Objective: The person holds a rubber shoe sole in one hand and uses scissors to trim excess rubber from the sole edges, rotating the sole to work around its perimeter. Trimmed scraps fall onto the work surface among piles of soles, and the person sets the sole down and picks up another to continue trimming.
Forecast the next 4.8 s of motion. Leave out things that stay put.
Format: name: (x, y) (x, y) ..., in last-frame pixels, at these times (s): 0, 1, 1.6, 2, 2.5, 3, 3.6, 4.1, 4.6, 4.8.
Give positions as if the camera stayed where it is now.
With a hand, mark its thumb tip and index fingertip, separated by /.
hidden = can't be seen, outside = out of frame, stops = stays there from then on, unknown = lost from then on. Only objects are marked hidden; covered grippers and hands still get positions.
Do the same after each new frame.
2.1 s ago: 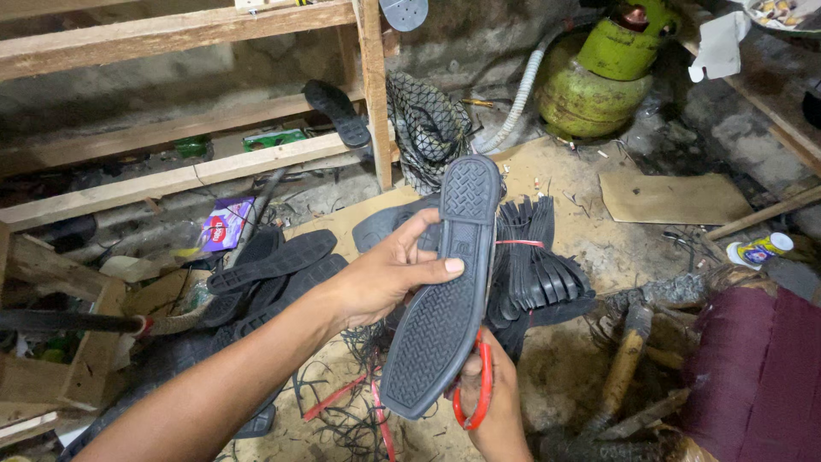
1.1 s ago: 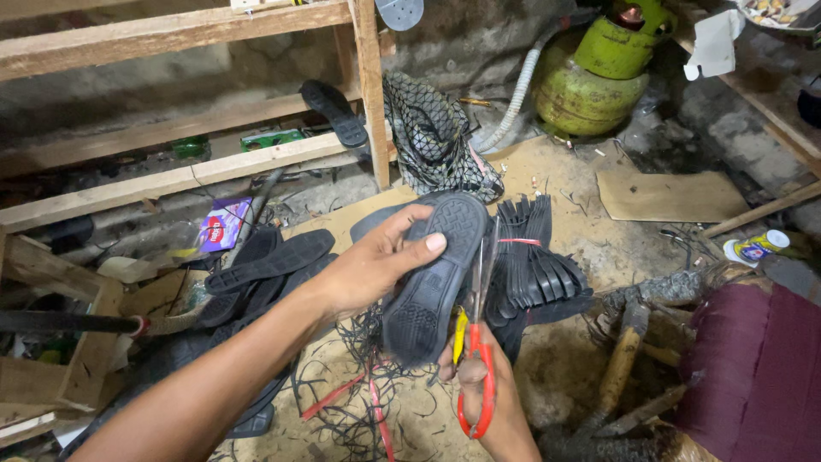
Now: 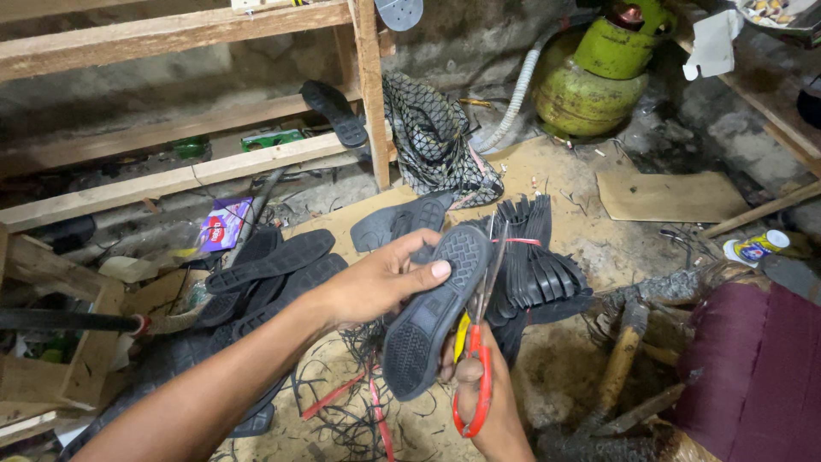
scissors with red and yellow handles: (476, 323) (474, 323) (472, 327) (468, 326) (472, 323) (476, 309) (456, 329) (457, 329) (457, 332) (452, 334)
black rubber shoe sole: (440, 303) (416, 270) (417, 263) (407, 246) (401, 245) (431, 202) (411, 224) (408, 209) (413, 215) (402, 203)
left hand: (443, 270)/(451, 260) (426, 252)/(439, 220) (427, 258)/(443, 232) (413, 243)/(435, 214) (405, 241)/(425, 214) (396, 207)/(406, 195) (430, 245)/(436, 219) (420, 238)/(418, 196) (421, 252)/(423, 196) (406, 252)/(409, 187)
right hand: (471, 351)/(448, 342) (465, 357)/(452, 340) (468, 362)/(444, 336) (457, 360)/(450, 346) (470, 367)/(464, 344) (456, 340)/(459, 333) (474, 363)/(421, 333) (457, 371)/(429, 345) (463, 379)/(428, 347) (447, 372)/(429, 354)

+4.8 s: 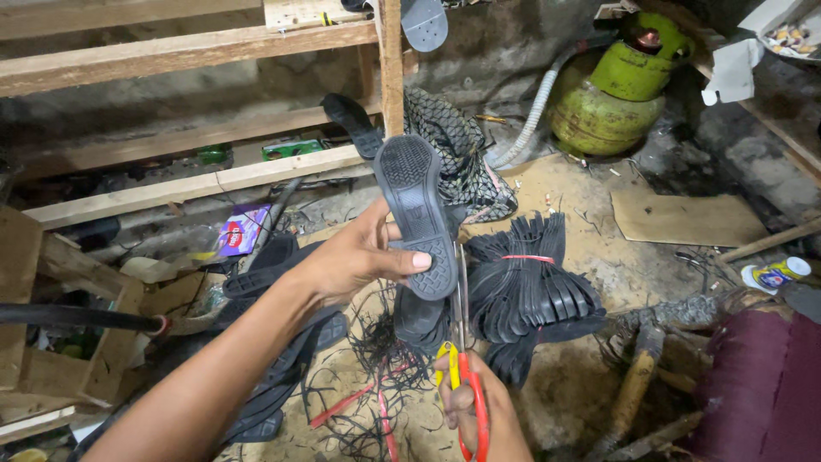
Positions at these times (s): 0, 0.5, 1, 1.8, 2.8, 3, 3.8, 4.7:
scissors with red and yellow handles: (462, 349) (459, 351) (465, 350) (455, 350) (469, 370) (473, 370) (486, 367) (480, 343)
black rubber shoe sole: (418, 216) (412, 211) (430, 232) (406, 225) (444, 245) (444, 251) (450, 277) (448, 293)
left hand: (421, 264)/(425, 200) (413, 264)/(421, 202) (426, 289)/(445, 219) (406, 216)/(416, 202) (442, 266)/(448, 233) (436, 248)/(445, 231) (445, 283)/(446, 235) (442, 263)/(457, 238)
right hand: (456, 387)/(437, 368) (456, 396)/(441, 371) (455, 393)/(441, 366) (460, 390)/(434, 370) (471, 388)/(441, 355) (471, 393)/(442, 370) (475, 381)/(451, 344) (479, 379)/(464, 340)

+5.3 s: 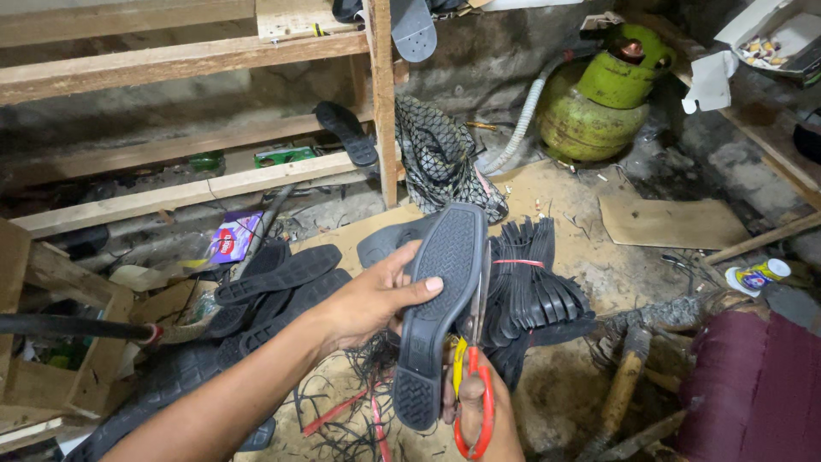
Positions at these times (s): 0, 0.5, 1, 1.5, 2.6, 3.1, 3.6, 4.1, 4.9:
scissors with red and yellow handles: (473, 344) (470, 345) (477, 343) (485, 343) (494, 328) (478, 333) (483, 325) (479, 329) (460, 352)
black rubber shoe sole: (436, 308) (437, 300) (432, 306) (431, 310) (325, 245) (284, 284) stops
black rubber shoe sole: hidden hidden hidden hidden (417, 280) (417, 271) (425, 311) (428, 260) (415, 237)
left hand: (437, 284)/(441, 245) (438, 279)/(444, 224) (437, 284)/(447, 231) (438, 299)/(454, 254) (324, 232)/(320, 194) (425, 354)/(425, 327) (430, 318)/(431, 293) (426, 263)/(417, 223) (428, 257)/(410, 208)
right hand: (481, 388)/(444, 360) (466, 384)/(443, 361) (468, 379)/(448, 358) (487, 385)/(453, 350) (470, 350)/(471, 362) (455, 358)/(463, 372) (466, 344)/(457, 355) (456, 363)/(452, 344) (469, 401)/(427, 363)

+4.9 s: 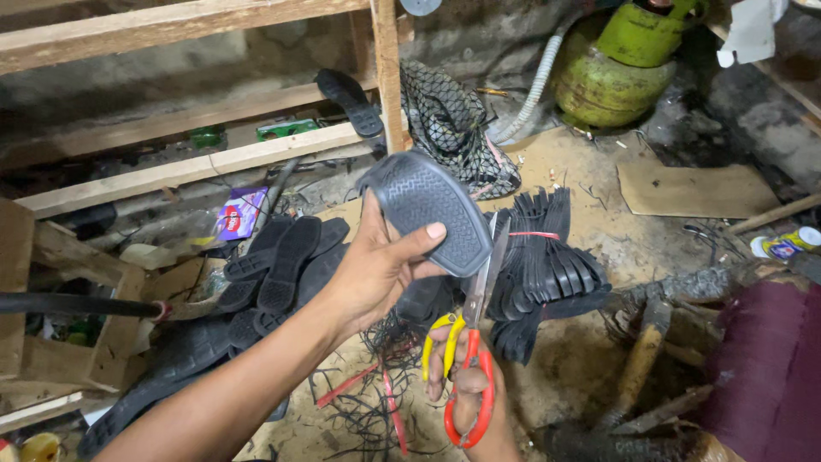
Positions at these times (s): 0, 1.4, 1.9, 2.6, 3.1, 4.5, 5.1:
black rubber shoe sole: (423, 209) (445, 223) (440, 220) (433, 241) (441, 228) (447, 282) (448, 268)
left hand: (438, 230)/(418, 179) (442, 252)/(445, 192) (431, 252)/(437, 189) (427, 227)/(440, 185) (432, 254)/(426, 180) (449, 265)/(458, 232) (444, 243)/(458, 230)
right hand: (481, 376)/(437, 338) (468, 361)/(446, 338) (466, 360)/(448, 339) (463, 362)/(447, 343) (475, 361)/(450, 342) (473, 356)/(449, 325) (469, 357)/(455, 342)

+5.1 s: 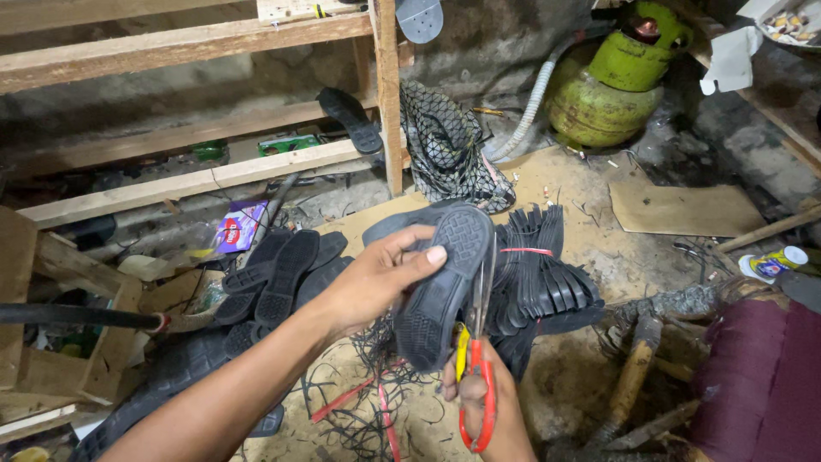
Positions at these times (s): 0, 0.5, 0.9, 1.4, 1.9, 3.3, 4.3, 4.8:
scissors with red and yellow handles: (476, 338) (486, 336) (482, 336) (480, 337) (474, 335) (470, 340) (461, 343) (456, 345)
black rubber shoe sole: (444, 282) (436, 291) (424, 266) (416, 252) (418, 262) (428, 245) (413, 221) (414, 209)
left hand: (441, 258)/(454, 245) (438, 276)/(451, 250) (428, 263)/(443, 234) (415, 252)/(434, 225) (419, 261)/(436, 239) (442, 261)/(452, 241) (425, 252)/(402, 183) (415, 244)/(417, 184)
right hand: (465, 371)/(451, 356) (482, 370)/(456, 343) (478, 368)/(454, 349) (476, 372)/(463, 353) (462, 371)/(457, 356) (461, 371)/(440, 347) (467, 394)/(431, 352) (449, 384)/(436, 363)

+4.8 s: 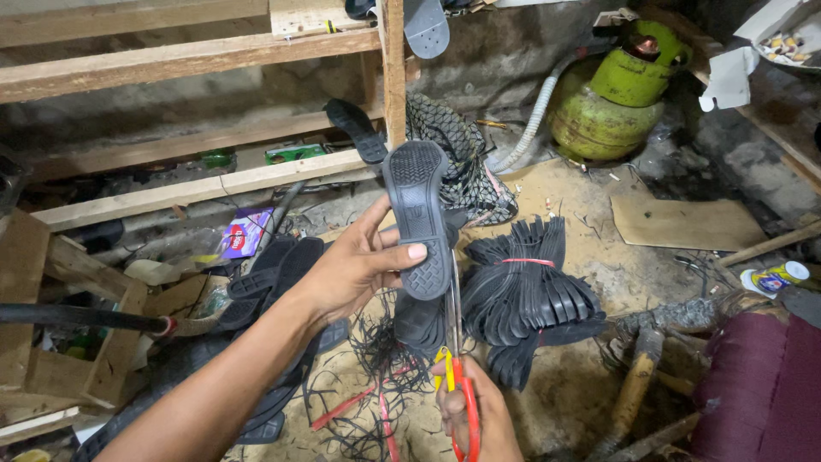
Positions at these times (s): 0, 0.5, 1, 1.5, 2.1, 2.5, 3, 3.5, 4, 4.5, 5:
scissors with red and yellow handles: (457, 354) (460, 351) (456, 356) (456, 354) (493, 351) (471, 349) (470, 350) (482, 346) (489, 341) (485, 337) (489, 332)
black rubber shoe sole: (418, 218) (432, 240) (429, 230) (430, 238) (445, 280) (439, 298) (439, 309) (442, 315) (437, 318) (421, 290) (433, 271)
left hand: (419, 252)/(421, 194) (429, 275)/(433, 216) (430, 268)/(421, 211) (434, 274)/(422, 210) (447, 279)/(451, 239) (441, 282)/(454, 243) (443, 290)/(458, 253) (446, 307)/(455, 242) (443, 316)/(459, 251) (422, 256)/(419, 234) (435, 273)/(441, 246)
right hand: (450, 393)/(436, 372) (452, 392)/(439, 368) (464, 400)/(432, 370) (457, 392)/(433, 370) (453, 375)/(470, 352) (468, 380)/(455, 342) (472, 396)/(447, 354) (485, 393)/(453, 353) (493, 382)/(460, 351) (467, 358)/(461, 345) (487, 353)/(458, 352)

